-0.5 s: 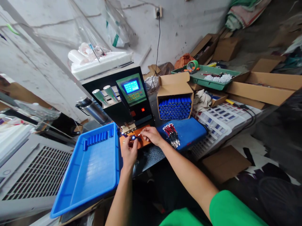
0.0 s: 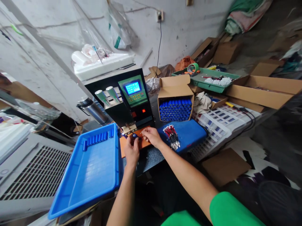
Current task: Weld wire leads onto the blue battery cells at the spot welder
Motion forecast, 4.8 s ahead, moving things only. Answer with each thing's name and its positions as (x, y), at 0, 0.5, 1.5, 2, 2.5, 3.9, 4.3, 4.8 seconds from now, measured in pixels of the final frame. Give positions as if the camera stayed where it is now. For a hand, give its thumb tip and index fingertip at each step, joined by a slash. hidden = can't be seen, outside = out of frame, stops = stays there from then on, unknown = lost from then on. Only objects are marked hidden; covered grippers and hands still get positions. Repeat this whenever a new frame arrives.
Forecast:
blue battery cell: (134, 137) (131, 138) (131, 138) (132, 138) (135, 138) (164, 103) hidden hidden
left hand: (137, 138)/(135, 134) (136, 138)/(135, 133) (136, 138)/(135, 134) (136, 138)/(134, 134) (138, 138)/(136, 136) (169, 100)/(162, 103) (166, 101)/(166, 98) (165, 125)/(164, 119)
right hand: (140, 131)/(143, 134) (136, 132)/(137, 134) (135, 134)/(136, 135) (135, 133)/(136, 135) (137, 137)/(140, 138) (186, 122)/(184, 124) stops

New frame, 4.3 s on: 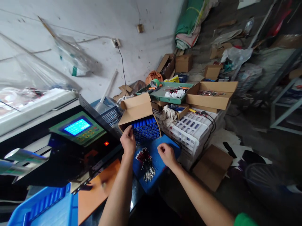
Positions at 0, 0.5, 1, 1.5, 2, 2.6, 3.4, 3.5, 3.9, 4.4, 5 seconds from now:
blue battery cell: (86, 187) (86, 187) (86, 187) (86, 187) (86, 187) (86, 187) (86, 187) (86, 187) (86, 187) (85, 199) (101, 188)
red and black wire lead: hidden hidden hidden hidden (146, 157) (141, 149) (118, 194) (118, 195) (112, 205) (119, 200) (113, 186)
left hand: (132, 129)/(133, 126) (134, 162)/(133, 153) (132, 194)/(134, 187) (131, 196)/(134, 189) (131, 195)/(134, 188) (130, 196)/(133, 189) (116, 203)/(123, 194) (113, 205)/(121, 196) (109, 211)/(115, 210) (86, 198)/(79, 193) (102, 191)/(105, 186)
right hand: (159, 147)/(158, 149) (159, 147)/(158, 149) (145, 152)/(145, 155) (145, 154)/(147, 159) (142, 155)/(147, 158) (137, 146)/(143, 147) (112, 188)/(119, 185) (112, 189)/(118, 187) (108, 204)/(114, 200) (116, 200)/(121, 198) (110, 185)/(115, 183)

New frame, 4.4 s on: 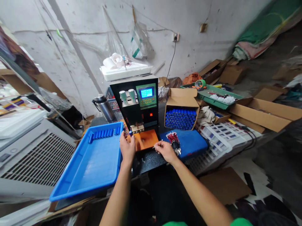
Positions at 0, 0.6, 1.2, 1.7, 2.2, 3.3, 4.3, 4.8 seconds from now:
blue battery cell: (128, 137) (139, 136) (139, 137) (139, 137) (139, 137) (138, 136) (142, 137) (141, 137)
red and black wire lead: (154, 148) (152, 137) (143, 133) (143, 133) (143, 133) (144, 136) (146, 138) (145, 138)
left hand: (133, 136)/(128, 131) (143, 137)/(143, 136) (142, 138)/(142, 135) (142, 138)/(141, 134) (142, 137)/(142, 135) (142, 138)/(142, 135) (136, 143)/(137, 141) (139, 145)/(140, 146)
right hand: (154, 146)/(155, 148) (152, 135)/(153, 137) (141, 132)/(142, 134) (141, 132)/(141, 133) (141, 132)/(141, 134) (144, 136)/(145, 139) stops

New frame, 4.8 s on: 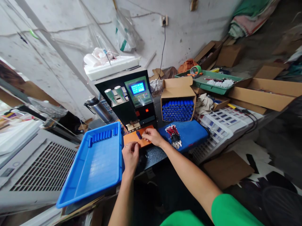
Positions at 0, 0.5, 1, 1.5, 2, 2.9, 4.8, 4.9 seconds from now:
left hand: (138, 143)/(139, 144) (139, 140)/(140, 142) (144, 141)/(141, 133) (137, 135)/(135, 133) (141, 135)/(141, 133) stops
right hand: (141, 135)/(144, 136) (141, 137)/(143, 138) (144, 129)/(146, 132) (144, 129)/(146, 132) (144, 129)/(145, 131) (138, 131)/(139, 133) unknown

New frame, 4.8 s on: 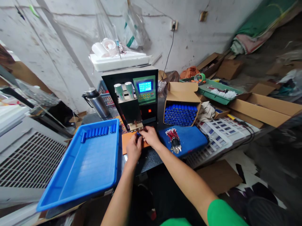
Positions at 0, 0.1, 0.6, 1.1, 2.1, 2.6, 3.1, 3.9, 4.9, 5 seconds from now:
blue battery cell: (138, 136) (138, 136) (138, 135) (150, 131) (169, 107) hidden hidden hidden hidden hidden
red and black wire lead: hidden (141, 132) (143, 134) (160, 128) hidden hidden hidden hidden hidden hidden
red and black wire lead: hidden hidden hidden hidden hidden hidden hidden (174, 130) (143, 144) (141, 144)
left hand: (141, 137)/(141, 135) (141, 137)/(141, 135) (142, 136)/(142, 135) (153, 133)/(150, 127) (171, 108)/(170, 99) (163, 149)/(164, 145) (162, 151)/(163, 147) (161, 147)/(159, 142) (129, 149)/(131, 150) (115, 146)/(116, 145)

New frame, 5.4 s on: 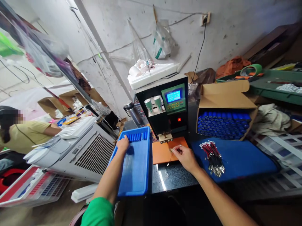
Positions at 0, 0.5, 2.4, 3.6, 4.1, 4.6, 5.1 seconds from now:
blue battery cell: (125, 139) (122, 159) (168, 142) (168, 143) (169, 142) (167, 141) (167, 139)
red and black wire lead: (172, 154) (172, 155) (174, 142) (172, 139) (172, 138) (171, 136) (170, 135)
left hand: (126, 142)/(126, 138) (123, 156)/(123, 156) (172, 145)/(171, 144) (171, 144)/(171, 145) (171, 144)/(171, 146) (171, 142)/(169, 144) (171, 141)/(168, 143)
right hand: (173, 149)/(173, 152) (174, 149)/(173, 151) (174, 137)/(174, 140) (169, 137)/(168, 138) (169, 137)/(169, 138) (167, 134)/(167, 135) (167, 133)/(168, 134)

